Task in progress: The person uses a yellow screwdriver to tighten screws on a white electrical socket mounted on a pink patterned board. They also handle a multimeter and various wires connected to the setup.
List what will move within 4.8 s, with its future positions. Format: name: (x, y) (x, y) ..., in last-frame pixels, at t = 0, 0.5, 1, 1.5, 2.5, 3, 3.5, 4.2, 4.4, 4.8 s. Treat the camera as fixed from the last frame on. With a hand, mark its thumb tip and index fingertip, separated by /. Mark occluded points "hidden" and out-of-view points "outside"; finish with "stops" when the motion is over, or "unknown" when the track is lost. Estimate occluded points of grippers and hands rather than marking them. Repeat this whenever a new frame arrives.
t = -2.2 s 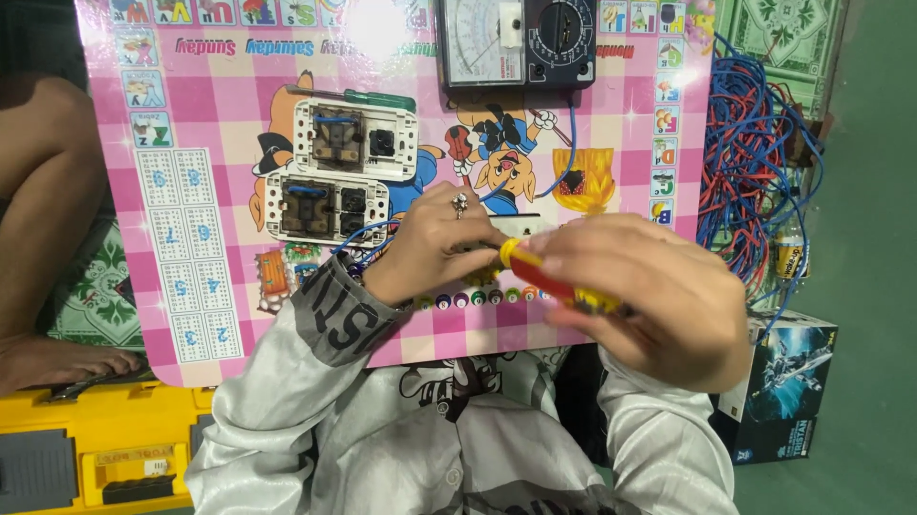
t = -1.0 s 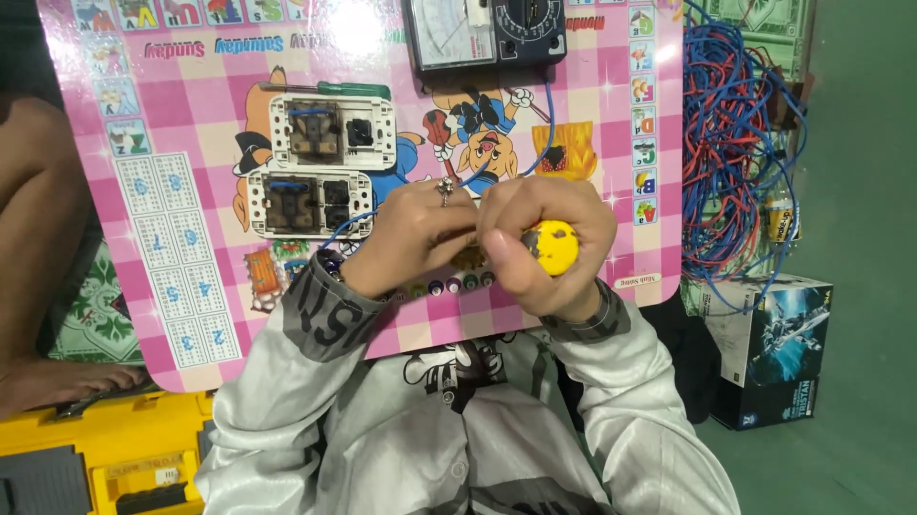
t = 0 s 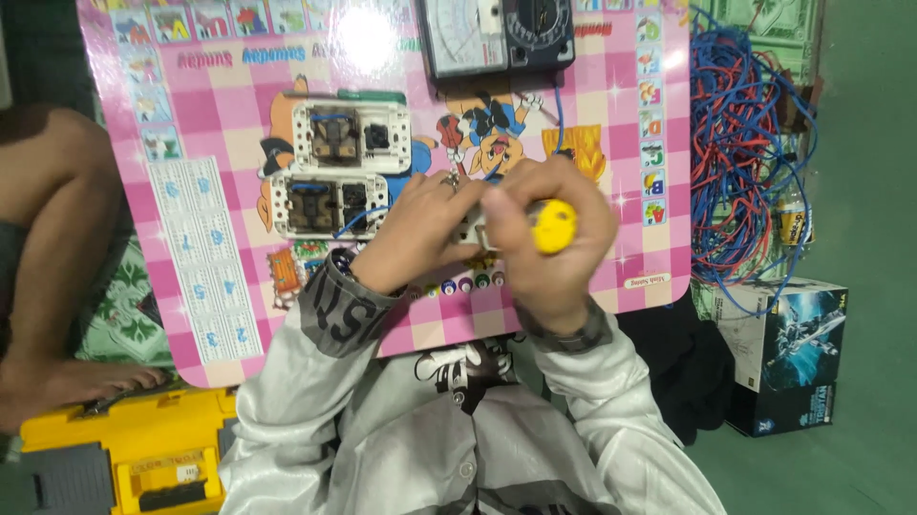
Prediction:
yellow and red screwdriver: (536, 226) (609, 206) (577, 203) (568, 195) (575, 159) (568, 215) (640, 223) (609, 198) (597, 187) (579, 155)
left hand: (476, 251)/(489, 196) (495, 247)/(494, 182) (498, 248)/(497, 183) (498, 247)/(497, 180) (480, 244)/(495, 178) (495, 246)/(494, 180) stops
right hand: (495, 181)/(509, 212) (695, 170)/(692, 196) (625, 180)/(629, 201) (562, 249)/(583, 228) (562, 201)/(583, 199) (622, 180)/(619, 202) (748, 223)/(755, 232) (676, 161)/(683, 177) (631, 157)/(654, 155) (605, 168)/(608, 182)

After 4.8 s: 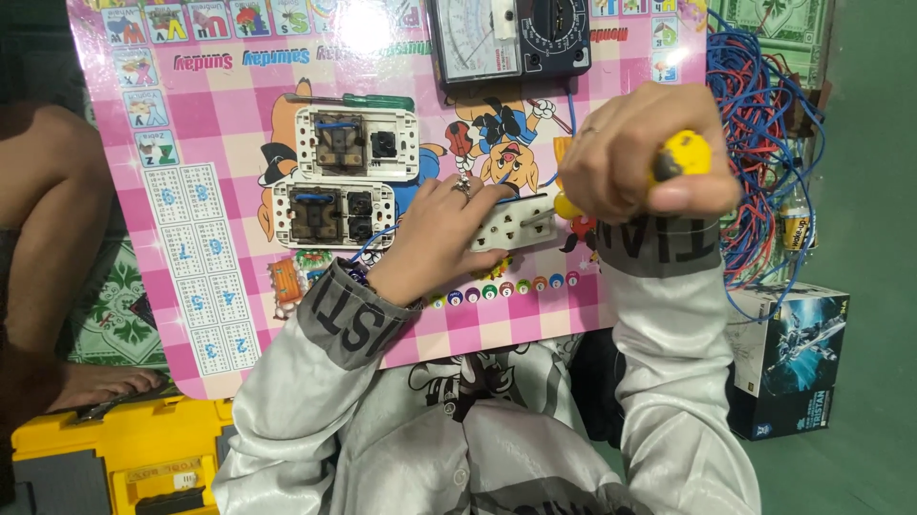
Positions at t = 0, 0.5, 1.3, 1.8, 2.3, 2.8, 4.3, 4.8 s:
yellow and red screwdriver: (616, 183) (614, 186) (625, 250) (615, 237) (608, 247) (596, 238) (657, 245) (633, 251)
right hand: (646, 200)/(645, 210) (660, 206)/(651, 209) (716, 231)/(707, 228) (649, 265)/(668, 211) (700, 283)/(723, 191) (599, 247)/(609, 240) (739, 237)/(790, 231) (688, 237)/(748, 247)

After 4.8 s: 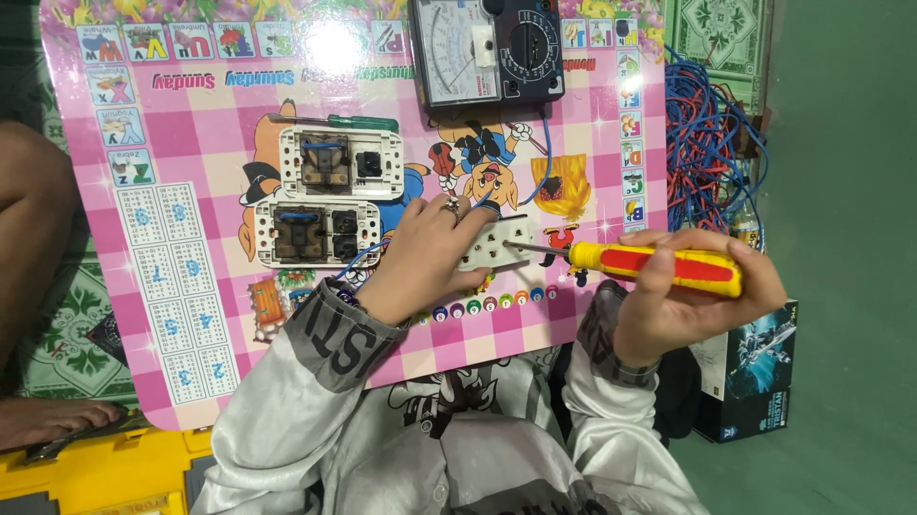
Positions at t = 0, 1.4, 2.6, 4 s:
yellow and red screwdriver: (623, 262) (575, 265) (601, 249) (605, 238)
right hand: (673, 248)/(729, 255) (573, 280)/(607, 250) (640, 288)/(664, 246) (665, 262)/(675, 188)

